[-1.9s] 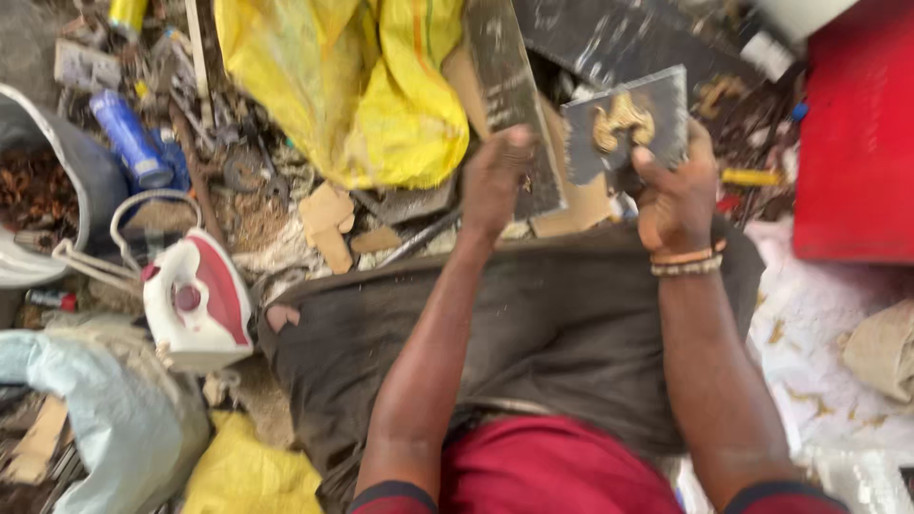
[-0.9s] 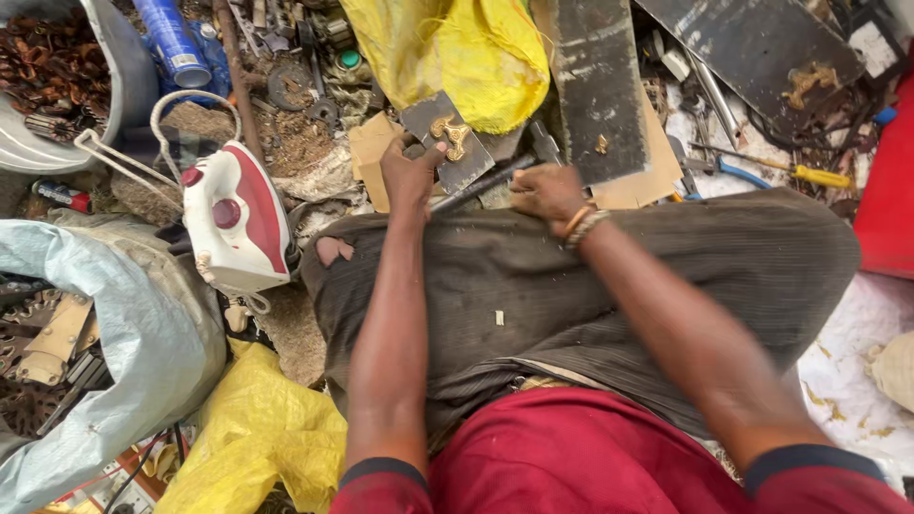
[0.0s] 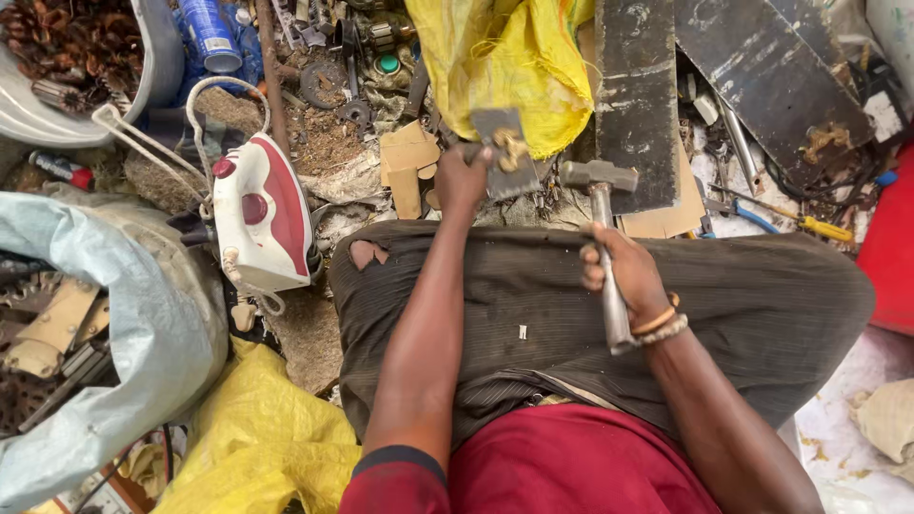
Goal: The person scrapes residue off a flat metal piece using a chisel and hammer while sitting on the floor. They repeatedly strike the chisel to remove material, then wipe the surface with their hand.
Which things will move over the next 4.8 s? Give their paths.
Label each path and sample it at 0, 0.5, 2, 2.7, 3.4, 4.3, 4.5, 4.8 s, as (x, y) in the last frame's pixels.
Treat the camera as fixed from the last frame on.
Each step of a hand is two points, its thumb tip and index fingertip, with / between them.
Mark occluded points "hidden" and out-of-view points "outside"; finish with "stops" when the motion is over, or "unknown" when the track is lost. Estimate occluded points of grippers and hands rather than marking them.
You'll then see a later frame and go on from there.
small dark metal plate with brown residue: (503, 153) (504, 161) (497, 157) (527, 152) (586, 253) (661, 175) (653, 186) (629, 207)
hammer with steel pipe handle: (606, 236) (551, 176) (542, 184) (552, 254) hidden (545, 268) stops
left hand: (485, 159)/(473, 159) (472, 160)/(435, 150) (466, 150)/(434, 139) (482, 154)/(462, 141) (536, 168)/(601, 175) (685, 186)/(646, 120) (677, 172)/(641, 116) (631, 173)/(626, 144)
right hand: (592, 226)/(583, 230) (547, 199)/(558, 169) (545, 220)/(558, 183) (571, 237)/(587, 225) (581, 262)/(583, 224) (628, 195)/(639, 183) (604, 213)/(608, 187) (597, 243)/(596, 196)

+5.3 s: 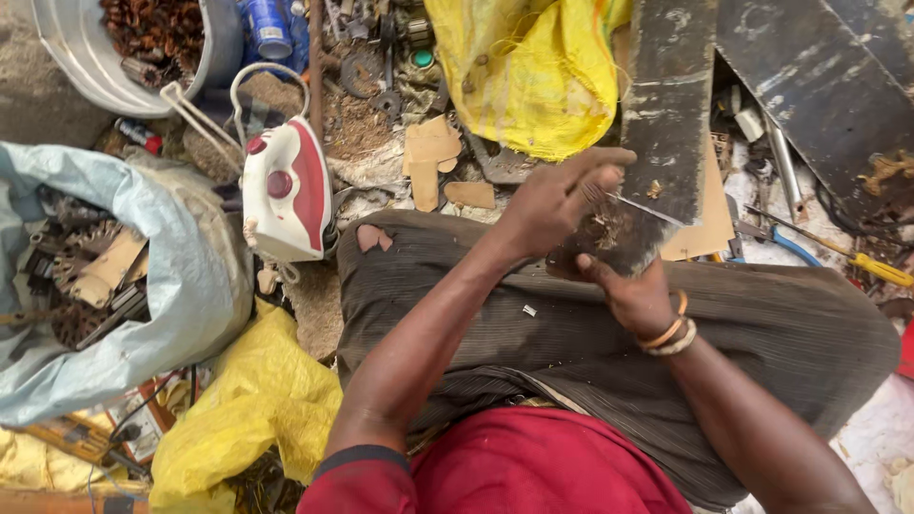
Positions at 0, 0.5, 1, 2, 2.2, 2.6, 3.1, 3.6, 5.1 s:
small dark metal plate with brown residue: (614, 237) (618, 209) (602, 189) (587, 221) (610, 226) (616, 230) (628, 244) (637, 232) (618, 213)
left hand: (616, 184)/(629, 167) (608, 144)/(595, 164) (582, 140)/(565, 121) (584, 157)/(573, 168) (616, 159)/(612, 159) (642, 167)/(654, 141) (641, 155)/(651, 121) (643, 173)/(661, 142) (618, 144)/(641, 127)
right hand: (589, 256)/(598, 220) (594, 241)/(597, 193) (575, 217)/(579, 190) (615, 177)/(592, 212) (636, 183)/(612, 210) (638, 212)/(610, 207) (657, 208)/(625, 202) (662, 192)/(638, 191) (638, 180)/(621, 183)

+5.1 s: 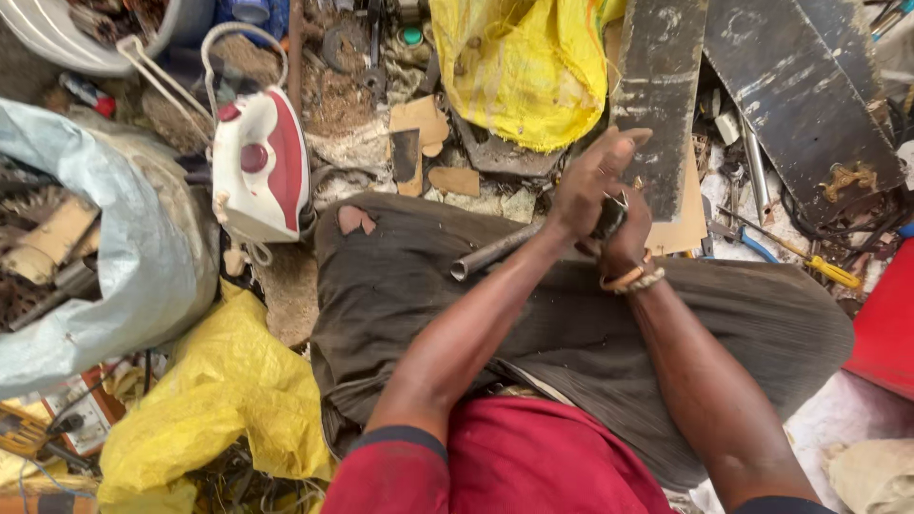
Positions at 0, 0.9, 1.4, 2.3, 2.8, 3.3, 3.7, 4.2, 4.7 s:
small dark metal plate with brown residue: (608, 218) (570, 197) (611, 189) (558, 192) hidden hidden hidden hidden hidden
long dark metal fan blade: (800, 107) (800, 107) (800, 107) (800, 107) (760, 93) (848, 95) (544, 65) (452, 53) (557, 70)
left hand: (618, 150)/(637, 135) (396, 115)/(384, 101) (372, 168)/(374, 169) (398, 180)/(392, 181) (372, 173)/(373, 191) (476, 154)/(480, 164) (546, 110)/(547, 112) (460, 177)/(509, 114) (511, 125)/(515, 174)
right hand: (628, 187)/(610, 188) (583, 184)/(570, 188) (623, 184)/(636, 160) (574, 193)/(573, 193) (781, 173)/(859, 122) (878, 148)/(902, 133) (714, 174)/(760, 126) (641, 214)/(657, 160) (577, 247)/(624, 197)

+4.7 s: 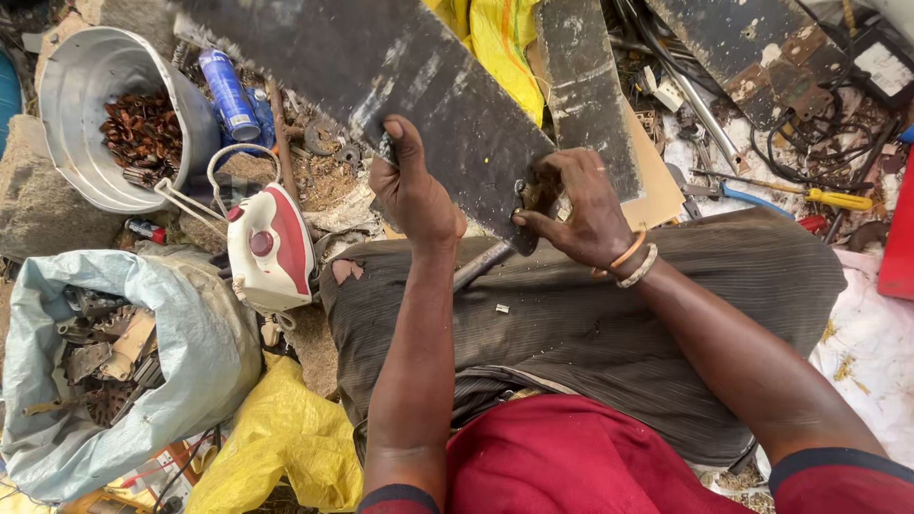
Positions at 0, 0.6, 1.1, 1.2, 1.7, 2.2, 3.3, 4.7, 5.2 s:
long dark metal fan blade: (386, 79) (426, 56) (496, 55) (497, 66) (489, 87) (507, 86) (492, 98) (374, 104) (718, 100)
yellow-handled screwdriver: (807, 193) (807, 193) (771, 203) (790, 203) (655, 150) (610, 121) (580, 150) (824, 205) (824, 205)
left hand: (401, 132)/(426, 171) (407, 106)/(416, 141) (488, 92)/(497, 107) (493, 98)/(500, 110) (504, 116)/(505, 122) (507, 132)/(512, 139) (500, 128)/(509, 145) (447, 67)/(497, 68) (607, 136)/(591, 134)
right hand: (521, 223)/(544, 168) (582, 213)/(587, 169) (781, 222)/(795, 214) (812, 221)/(816, 215) (679, 162)/(678, 148) (622, 123)/(626, 109) (589, 151)/(606, 154) (545, 190)/(557, 195) (582, 174)/(576, 174)

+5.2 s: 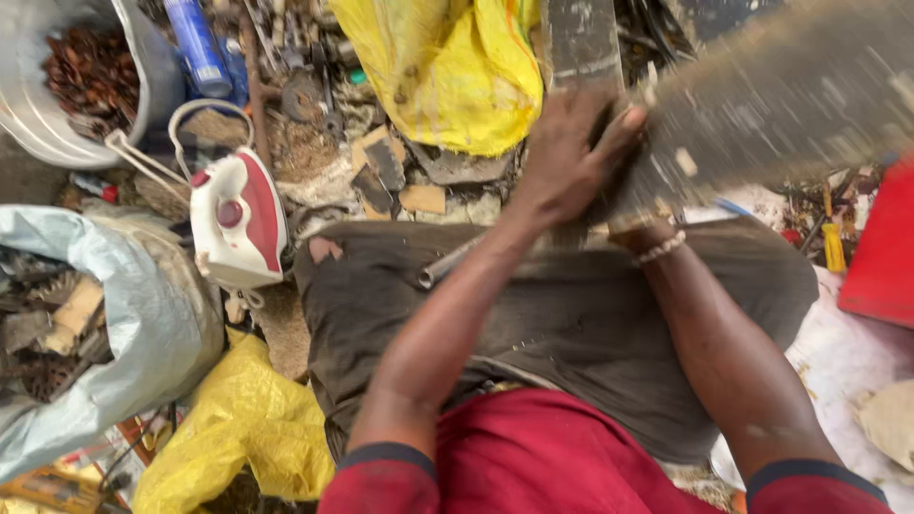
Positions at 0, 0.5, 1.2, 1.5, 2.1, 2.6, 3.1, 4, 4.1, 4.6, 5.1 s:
long dark metal fan blade: (771, 100) (432, 81) (591, 58) (572, 56) stops
short fan blade end piece with brown residue: hidden (573, 163) (753, 45) (614, 126) (612, 149) (623, 147) (620, 158) (592, 188) (598, 182) (601, 165) (570, 176)
left hand: (642, 128)/(618, 123) (391, 59)/(387, 73) (583, 48)/(518, 42) (542, 66)/(612, 76) (542, 110)/(602, 127) (536, 81)/(604, 103) (595, 117)/(584, 123) (556, 145)/(558, 125) (566, 144)/(565, 127) (576, 118)/(577, 140) (522, 141)/(562, 148)
right hand: (596, 162)/(588, 161) (602, 172)/(598, 168) (765, 80)/(782, 62) (639, 121)/(650, 84) (586, 174)/(631, 145) (616, 154)/(658, 151) (592, 181)/(592, 147) (568, 198)/(577, 172) (577, 194)/(584, 169) (583, 196)/(582, 171) (581, 203)/(569, 154)

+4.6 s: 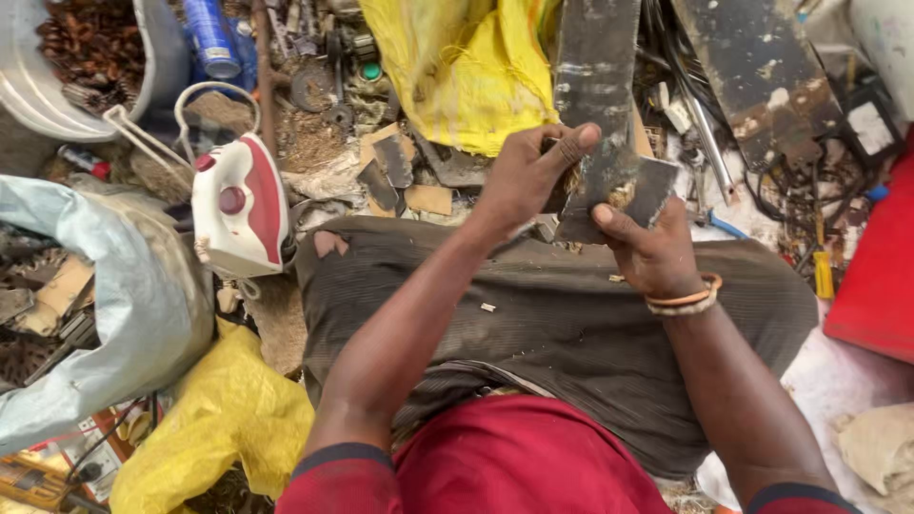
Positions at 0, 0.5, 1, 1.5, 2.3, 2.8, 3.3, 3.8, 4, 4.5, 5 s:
short fan blade end piece with brown residue: (614, 193) (584, 201) (576, 193) (587, 200) (568, 203) (562, 187) (573, 189) (602, 214) (596, 230) hidden hidden
left hand: (594, 146)/(591, 166) (540, 162)/(577, 173) (542, 157)/(536, 194) (548, 168)/(543, 135) (525, 165)/(549, 167) (420, 141)/(404, 136) (547, 156)/(543, 168) (605, 158)/(602, 176) (619, 151)/(622, 147) (637, 193)/(642, 142) (679, 220)/(684, 163)
right hand: (594, 221)/(595, 197) (594, 228)/(585, 179) (568, 226)/(568, 194) (565, 223)/(575, 194) (575, 228)/(560, 188) (537, 224)/(545, 160) (572, 181)/(579, 177) (629, 165)/(599, 187) (618, 183)/(584, 185) (632, 185)/(602, 182) (629, 189)/(603, 183)

